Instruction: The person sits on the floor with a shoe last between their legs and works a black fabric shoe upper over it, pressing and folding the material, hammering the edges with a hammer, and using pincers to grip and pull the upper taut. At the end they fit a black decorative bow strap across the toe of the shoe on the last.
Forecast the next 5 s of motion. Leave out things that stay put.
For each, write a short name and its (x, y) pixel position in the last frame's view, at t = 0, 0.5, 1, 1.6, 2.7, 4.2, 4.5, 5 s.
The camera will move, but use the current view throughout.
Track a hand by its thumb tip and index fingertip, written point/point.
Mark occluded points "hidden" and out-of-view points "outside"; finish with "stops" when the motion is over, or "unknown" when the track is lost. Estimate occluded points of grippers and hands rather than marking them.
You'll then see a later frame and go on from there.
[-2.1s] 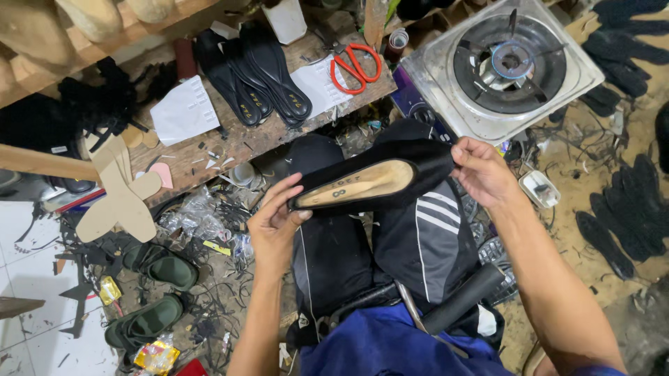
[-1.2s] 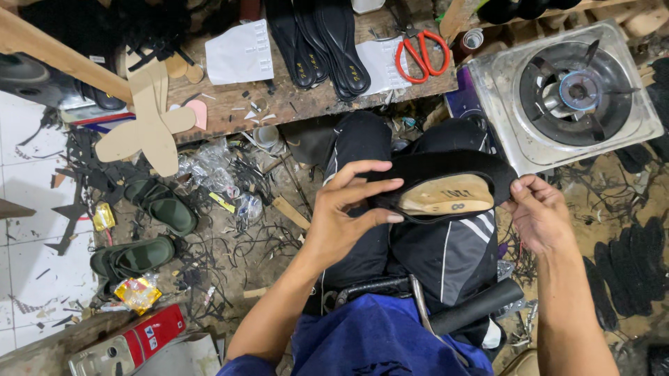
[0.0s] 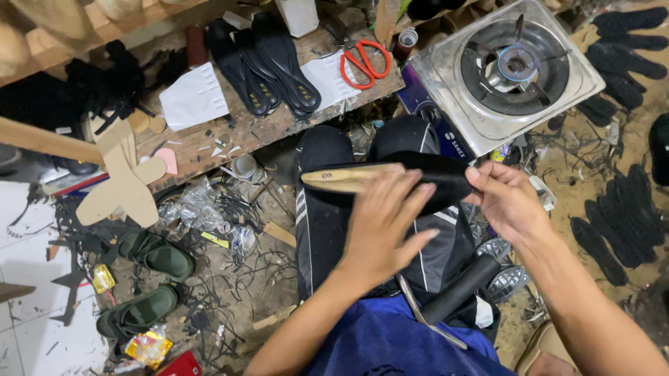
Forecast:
wooden shoe last with black upper: (392, 180) (355, 143) (316, 131) (363, 132) (363, 128) (377, 210) (378, 216) (378, 219)
metal pincers: (366, 301) (366, 301) (353, 308) (419, 164) (383, 137) (413, 176) (429, 174) (392, 171)
left hand: (428, 237)/(424, 190) (362, 151)/(354, 116) (306, 107)/(287, 68) (367, 125)/(360, 81) (360, 126)/(365, 83) (376, 176)/(378, 149) (383, 186)/(380, 161) (379, 184)/(375, 159)
right hand: (475, 172)/(477, 181) (403, 241)/(396, 245) (356, 318)/(357, 297) (426, 201)/(415, 187) (372, 152)/(382, 135) (421, 192)/(417, 191) (435, 194)/(431, 183) (401, 184)/(412, 181)

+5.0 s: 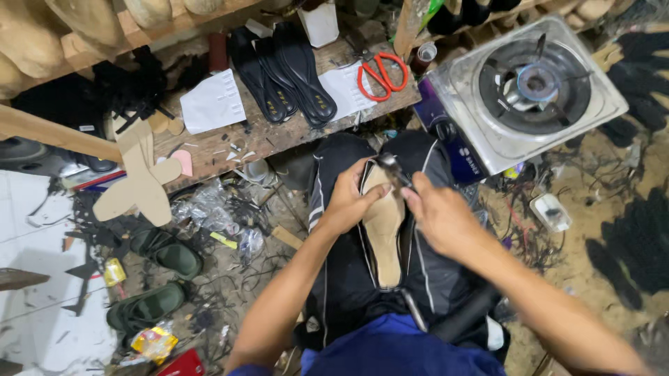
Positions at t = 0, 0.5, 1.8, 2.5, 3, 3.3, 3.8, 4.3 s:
wooden shoe last with black upper: (384, 223) (365, 210) (394, 252) (397, 287) (397, 292) (399, 294) (380, 153) (388, 155)
metal pincers: (401, 178) (391, 311) (391, 311) hidden hidden hidden (382, 314) (431, 204)
left hand: (386, 189)/(384, 163) (341, 182)/(348, 153) (384, 275)/(378, 215) (356, 255)/(353, 264) (362, 258)/(373, 256) (363, 264)/(426, 258) (392, 186)/(379, 176) (397, 160)/(391, 127)
right hand: (409, 191)/(420, 188) (446, 229)/(447, 199) (445, 230)/(422, 214) (438, 253)/(451, 256) (435, 252)/(441, 247) (427, 255)/(416, 244) (379, 298)/(378, 280) (418, 222)/(425, 221)

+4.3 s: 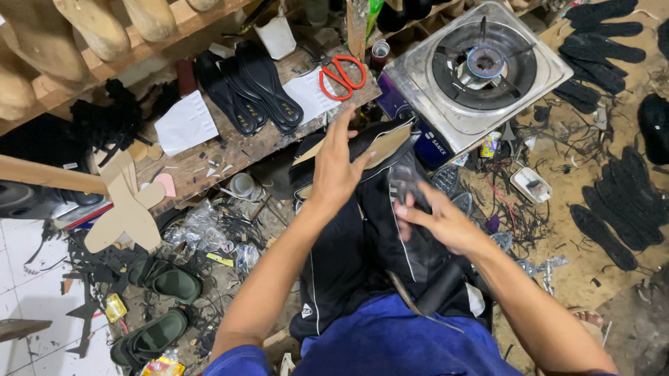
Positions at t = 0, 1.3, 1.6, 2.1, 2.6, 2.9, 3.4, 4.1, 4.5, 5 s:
wooden shoe last with black upper: (361, 151) (361, 154) (362, 155) (361, 151) (337, 162) (342, 155) (346, 158) (353, 159) (352, 159) (362, 168)
metal pincers: (405, 190) (397, 163) (408, 164) (392, 150) (387, 185) (347, 210) (333, 204) (345, 206) (342, 213) (351, 272)
left hand: (370, 155)/(358, 125) (384, 139)/(381, 126) (388, 150)/(385, 128) (384, 157)/(386, 120) (312, 168)/(289, 157) (310, 194)/(300, 171) (314, 198)/(306, 173) (317, 186)/(312, 165) (322, 201)/(312, 164) (323, 219)/(316, 188)
right hand: (399, 211)/(407, 209) (393, 178)/(401, 168) (404, 176)/(416, 170) (389, 163)/(398, 165) (377, 192)/(385, 192) (347, 226)/(344, 212) (335, 215)/(340, 200) (358, 224)/(362, 212) (353, 226)/(355, 215) (401, 188)/(408, 168)

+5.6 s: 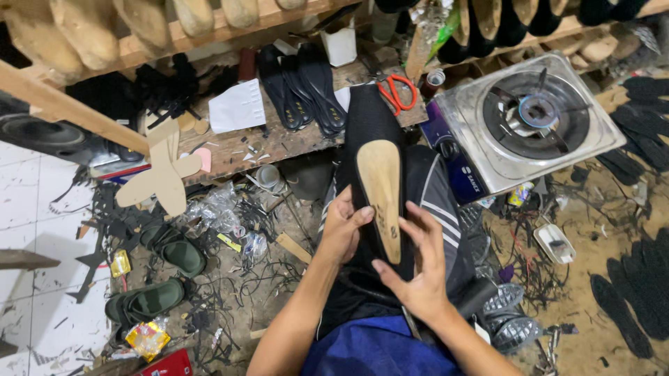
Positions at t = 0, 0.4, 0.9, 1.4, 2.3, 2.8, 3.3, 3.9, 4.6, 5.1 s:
wooden shoe last with black upper: (376, 172) (379, 179) (399, 217) (530, 173) (605, 132) (425, 203) (400, 218) (389, 219) (399, 202) (435, 180)
metal pincers: (368, 286) (368, 286) (368, 286) (397, 295) (399, 319) (378, 319) (378, 319) (378, 319) (378, 319) (407, 263)
left hand: (372, 214)/(372, 186) (371, 223)/(377, 185) (390, 181)/(388, 160) (391, 282)/(392, 281) (395, 310)/(400, 304) (404, 162)/(410, 142) (400, 206)/(390, 174) (396, 184)/(393, 167) (407, 187)/(399, 156) (444, 174)/(446, 142)
right hand: (379, 263)/(402, 224) (375, 272)/(402, 233) (435, 241)/(407, 238) (569, 203)/(561, 193) (613, 125)/(632, 122) (470, 219)/(444, 212) (405, 198)/(423, 172) (402, 191)/(405, 178) (395, 252)/(405, 246) (403, 277)/(387, 275)

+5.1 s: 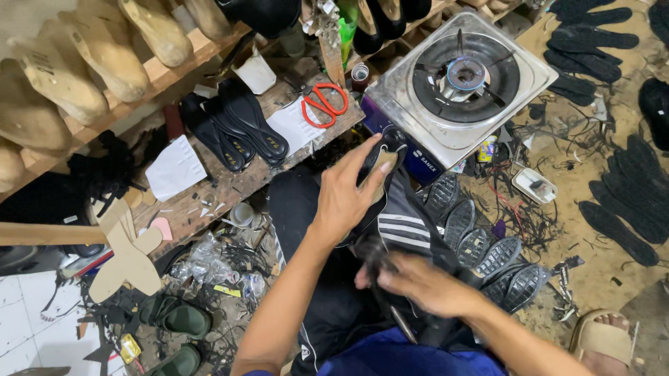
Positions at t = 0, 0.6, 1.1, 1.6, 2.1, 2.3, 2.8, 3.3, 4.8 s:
wooden shoe last with black upper: (378, 175) (367, 185) (370, 193) (374, 192) (371, 192) (369, 191) (365, 198) stops
metal pincers: (376, 266) (415, 159) (420, 199) (422, 193) (422, 194) (407, 191) (395, 185) (394, 181) (398, 172)
left hand: (384, 167)/(376, 135) (385, 184)/(380, 154) (383, 193)/(382, 158) (391, 205)/(382, 162) (390, 202)/(393, 161) (387, 193)/(380, 151) (383, 189)/(383, 143) (378, 185)/(375, 144) (374, 163)/(379, 146)
right hand: (381, 278)/(368, 280) (398, 173)/(409, 163) (426, 226)/(422, 224) (423, 212)/(426, 216) (422, 212)/(421, 222) (397, 205)/(398, 205) (429, 212)/(420, 197) (421, 194)/(420, 184) (423, 188)/(425, 180)

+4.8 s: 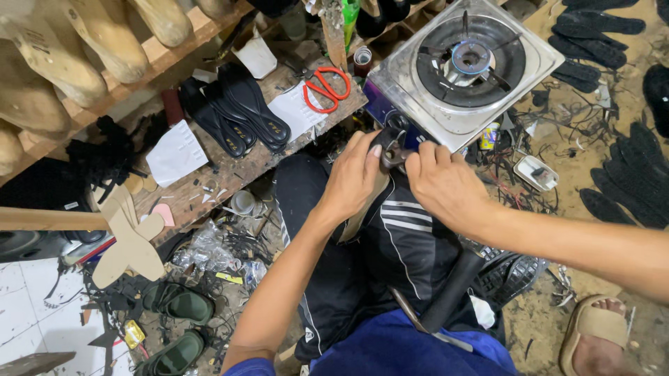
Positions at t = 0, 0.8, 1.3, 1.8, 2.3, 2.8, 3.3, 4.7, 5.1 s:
wooden shoe last with black upper: (368, 184) (367, 188) (364, 191) (363, 192) (350, 202) (360, 202) (363, 215) (344, 203) (329, 191)
metal pincers: (400, 158) (396, 167) (398, 166) (377, 230) (386, 310) (386, 310) (386, 310) (373, 311) (375, 206)
black-handled hammer: (445, 300) (445, 300) (445, 300) (445, 300) (467, 314) (451, 196) (371, 169) (436, 316) (436, 316)
left hand: (376, 148)/(381, 132) (377, 148)/(387, 135) (376, 153)/(388, 142) (360, 154)/(372, 133) (341, 159)/(347, 135) (363, 170)/(364, 149) (363, 175)/(359, 150) (336, 189)/(316, 151) (338, 181)/(310, 142)
right hand: (425, 175)/(427, 167) (407, 187)/(419, 176) (400, 181)/(407, 174) (390, 251)/(398, 249) (487, 291)/(461, 291) (414, 196)/(415, 186) (379, 186)/(384, 166) (387, 309)/(385, 296) (386, 210)/(363, 183)

